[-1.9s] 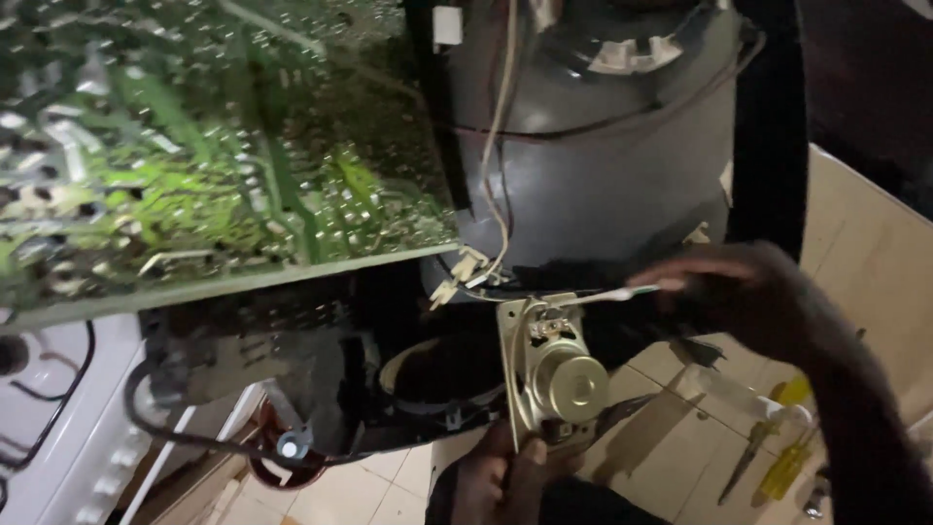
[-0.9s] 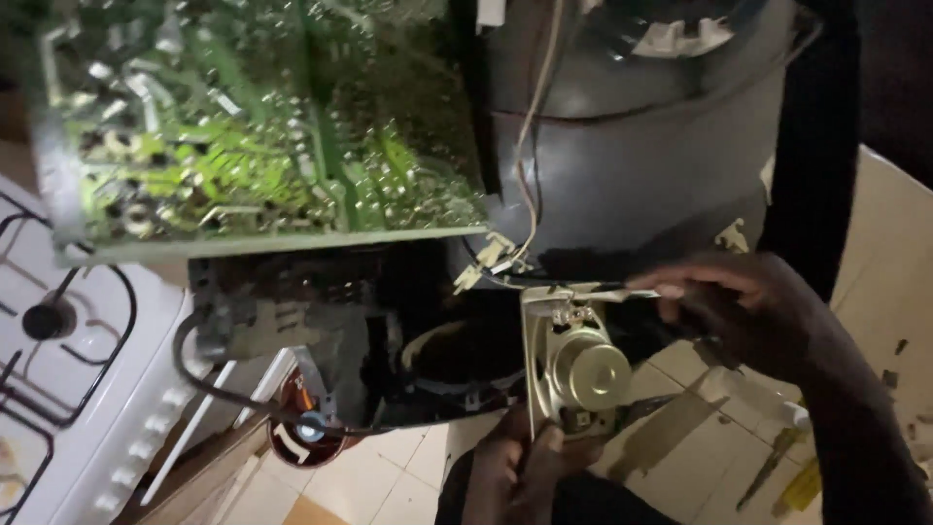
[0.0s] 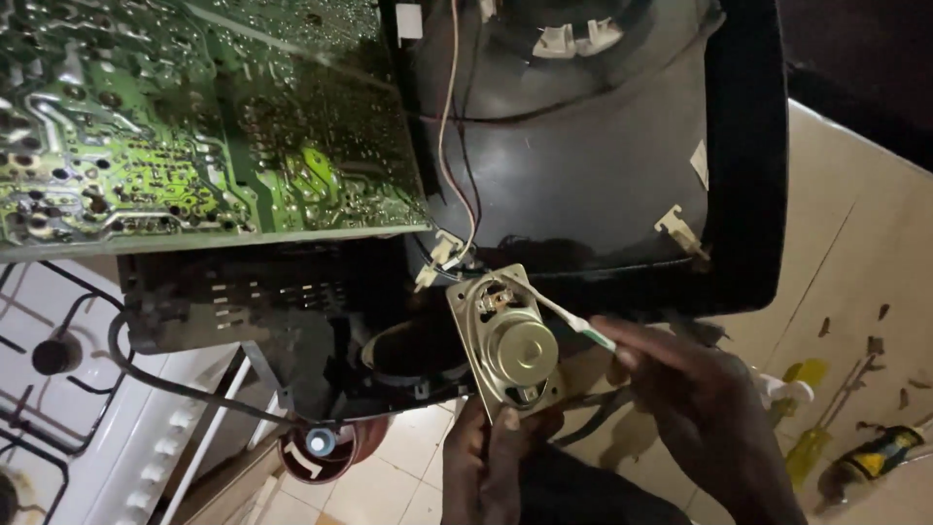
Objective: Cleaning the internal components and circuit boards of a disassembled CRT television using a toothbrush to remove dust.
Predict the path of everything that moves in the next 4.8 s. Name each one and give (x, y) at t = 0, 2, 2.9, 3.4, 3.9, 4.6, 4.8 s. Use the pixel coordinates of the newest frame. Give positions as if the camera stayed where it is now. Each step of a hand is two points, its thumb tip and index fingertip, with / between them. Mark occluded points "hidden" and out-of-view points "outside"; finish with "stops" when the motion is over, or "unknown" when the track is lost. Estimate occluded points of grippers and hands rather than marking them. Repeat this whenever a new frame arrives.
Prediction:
white and green toothbrush: (579, 325) hidden (469, 207) (508, 253) (531, 239) (761, 160) (713, 282)
small rectangular speaker: (509, 344) (524, 348) (507, 364) (513, 364) (506, 373) (517, 354) (514, 343)
left hand: (508, 418)/(520, 382) (513, 415)/(541, 386) (485, 435)/(510, 400) (497, 436)/(512, 408) (485, 447)/(513, 402) (498, 422)/(519, 376) (490, 411)/(517, 377)

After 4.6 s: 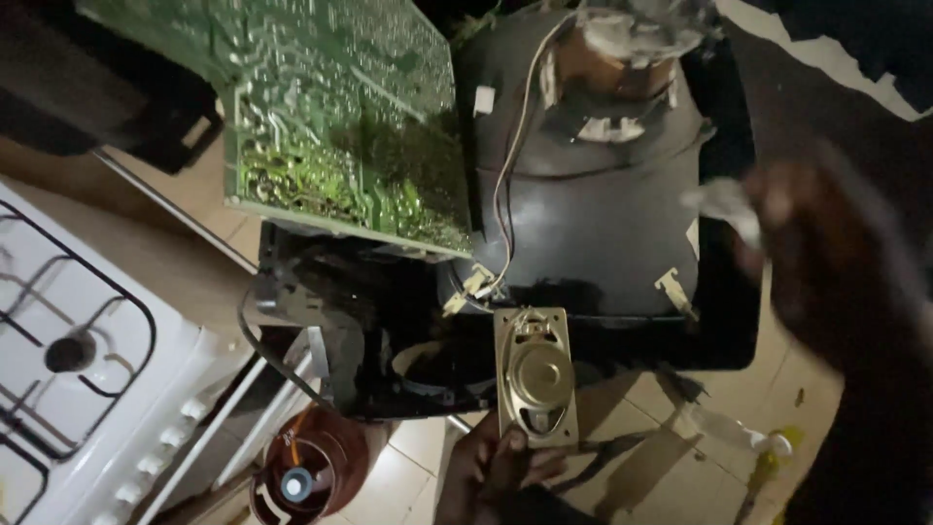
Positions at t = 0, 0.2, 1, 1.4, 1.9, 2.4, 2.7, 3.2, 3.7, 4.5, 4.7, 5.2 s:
white and green toothbrush: (741, 216) (709, 319) (655, 301) (637, 270) (666, 318) (583, 382) (572, 381) (595, 420) (576, 360) (562, 343) (556, 371) (572, 355)
small rectangular speaker: (536, 376) (533, 368) (540, 351) (576, 338) (529, 327) (527, 315) (516, 309) (515, 303) (522, 303) (519, 301) stops
left hand: (519, 435)/(536, 400) (511, 427)/(534, 403) (469, 407)/(508, 439) (558, 414)/(608, 286) (520, 380)/(525, 276) (530, 367)/(517, 269) (525, 359)/(501, 261) (521, 362)/(500, 257) (539, 354)/(496, 254) (533, 335)/(483, 253) (538, 333)/(483, 252) (546, 345)/(486, 254)
right hand: (762, 213)/(740, 206) (726, 334)/(669, 338) (622, 331)/(600, 318) (618, 322)/(602, 289) (661, 367)/(630, 313) (599, 429)/(591, 391) (587, 428)/(579, 399) (613, 483)/(613, 448) (586, 424)/(590, 380) (562, 405)/(566, 365) (567, 430)/(567, 391) (590, 420)/(579, 389)

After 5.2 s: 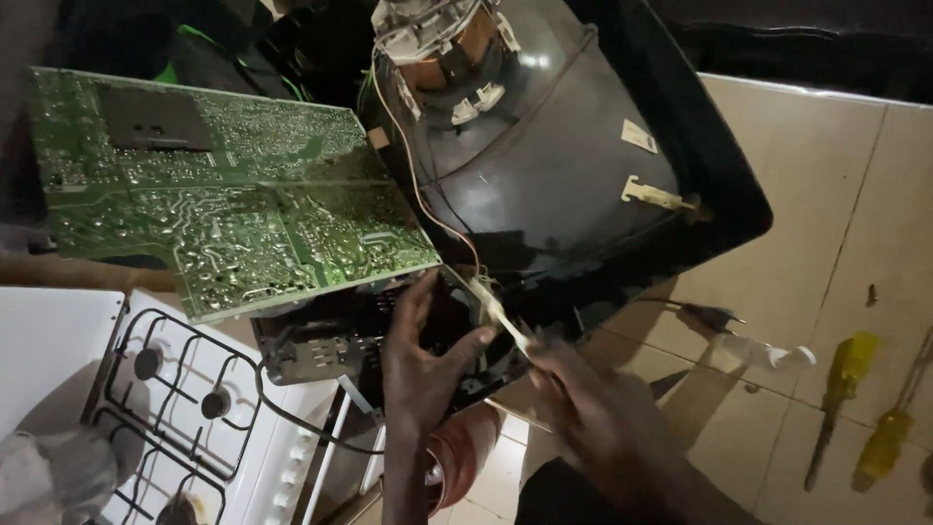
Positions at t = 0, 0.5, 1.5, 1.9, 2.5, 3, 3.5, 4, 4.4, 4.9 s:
white and green toothbrush: (520, 340) (537, 356) (551, 387) (512, 340) (522, 339) (523, 300) (566, 378) (551, 325) (575, 326) (554, 351)
small rectangular speaker: (465, 300) (470, 312) (462, 312) (472, 312) (478, 308) (485, 316) (490, 327) (487, 322) (494, 309) (491, 318)
left hand: (496, 337)/(434, 273) (500, 358)/(447, 283) (479, 355)/(433, 281) (496, 355)/(443, 281) (496, 359)/(455, 283) (496, 362)/(462, 288) (495, 364)/(462, 292) (491, 359)/(462, 286) stops
right hand: (546, 394)/(536, 368) (566, 387)/(563, 377) (577, 413)/(567, 406) (535, 380)/(523, 350) (537, 373)/(535, 356) (536, 354)/(534, 328) (591, 423)/(584, 393) (569, 361)/(565, 340) (585, 374)/(584, 352) (574, 385)/(571, 370)

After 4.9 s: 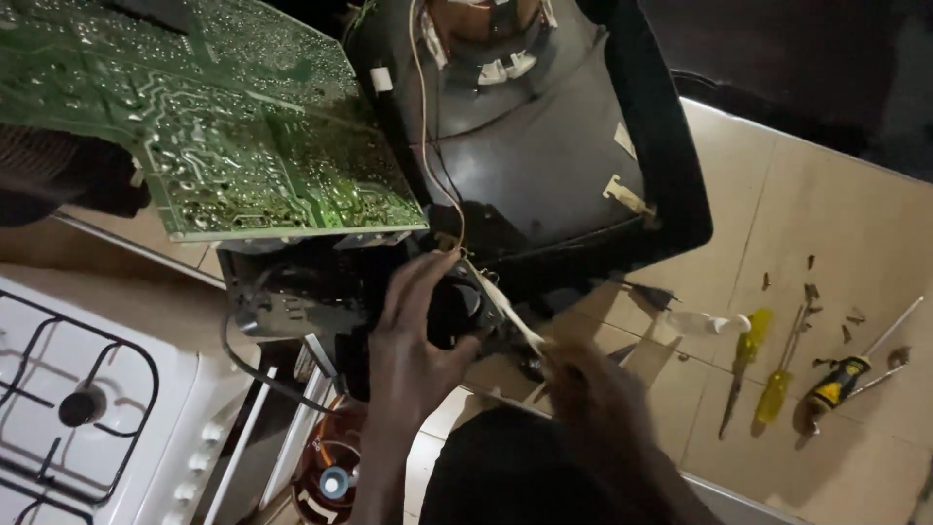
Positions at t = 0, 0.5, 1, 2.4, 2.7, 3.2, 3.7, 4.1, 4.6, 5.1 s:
white and green toothbrush: (532, 338) (555, 359) (566, 368) (537, 252) (518, 262) (521, 267) (540, 310) (539, 285) (532, 291) (607, 252)
small rectangular speaker: (475, 299) (469, 293) (469, 298) (482, 276) (456, 303) (460, 309) (479, 286) (476, 286) (477, 281) (474, 289)
left hand: (467, 338)/(452, 254) (478, 334)/(452, 253) (471, 335)/(448, 254) (481, 342)/(423, 237) (452, 373)/(357, 276) (468, 369)/(401, 277) (491, 345)/(424, 275) (497, 344)/(421, 273) (503, 349)/(421, 276) (482, 337)/(414, 278)
right hand: (552, 373)/(549, 359) (575, 394)/(571, 380) (589, 402)/(585, 393) (543, 289)/(536, 262) (533, 311)/(528, 276) (529, 303)/(528, 270) (567, 332)/(566, 319) (557, 313)/(565, 315) (566, 298)/(562, 309) (615, 280)/(621, 275)

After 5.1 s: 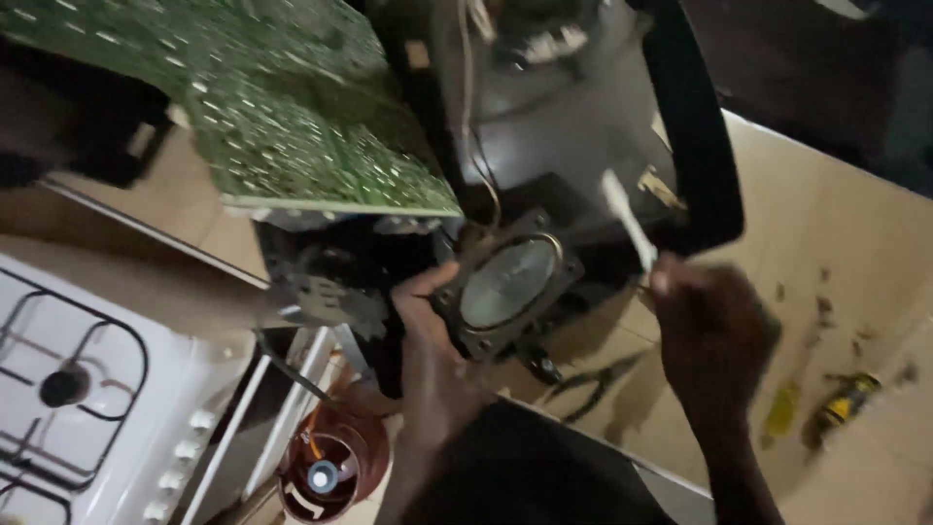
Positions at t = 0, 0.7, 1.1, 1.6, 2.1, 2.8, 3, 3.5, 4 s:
white and green toothbrush: (644, 249) (587, 323) (687, 254) (702, 291) (733, 306) (718, 303) (732, 303) (740, 278) (818, 297)
small rectangular speaker: (507, 284) (492, 280) (498, 276) (502, 235) (539, 254) (622, 269) (640, 268) (634, 269) (634, 261)
left hand: (518, 337)/(437, 269) (509, 323)/(432, 269) (505, 328)/(436, 272) (537, 282)/(442, 200) (543, 318)/(530, 170) (631, 307)/(628, 202) (630, 311)/(643, 220) (636, 301)/(618, 220) (528, 469)/(523, 437)
right hand: (653, 279)/(658, 273) (618, 355)/(618, 351) (698, 302)/(700, 303) (712, 328)/(713, 324) (746, 335)/(741, 327) (736, 340)/(727, 330) (744, 340)/(739, 330) (678, 319)/(697, 292) (819, 337)/(773, 348)

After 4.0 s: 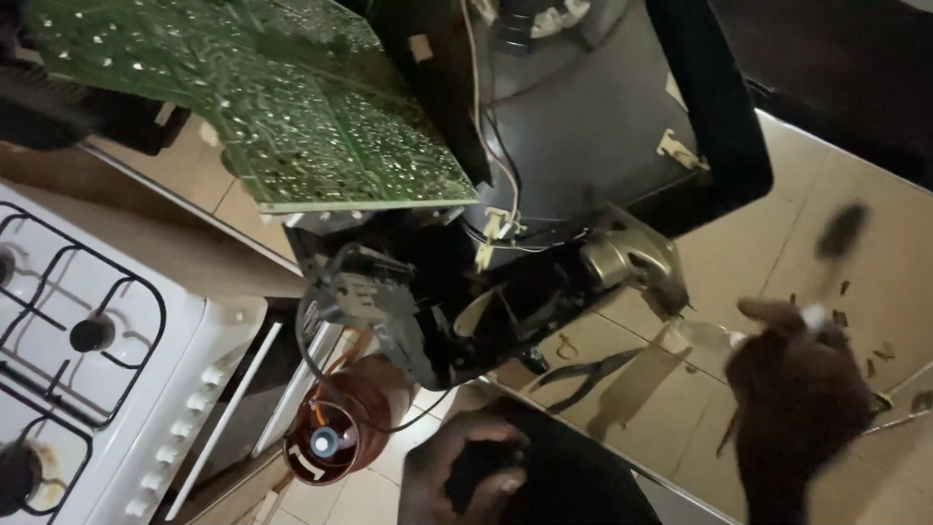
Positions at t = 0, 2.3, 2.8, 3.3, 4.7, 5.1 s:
white and green toothbrush: (819, 303) (569, 275) (514, 255) (550, 271) (442, 324) (466, 310)
right hand: (817, 344)/(770, 353) (586, 277)/(576, 279) (558, 246)/(525, 236) (588, 239)/(566, 252) (495, 287)/(452, 288) (519, 277)/(468, 280)

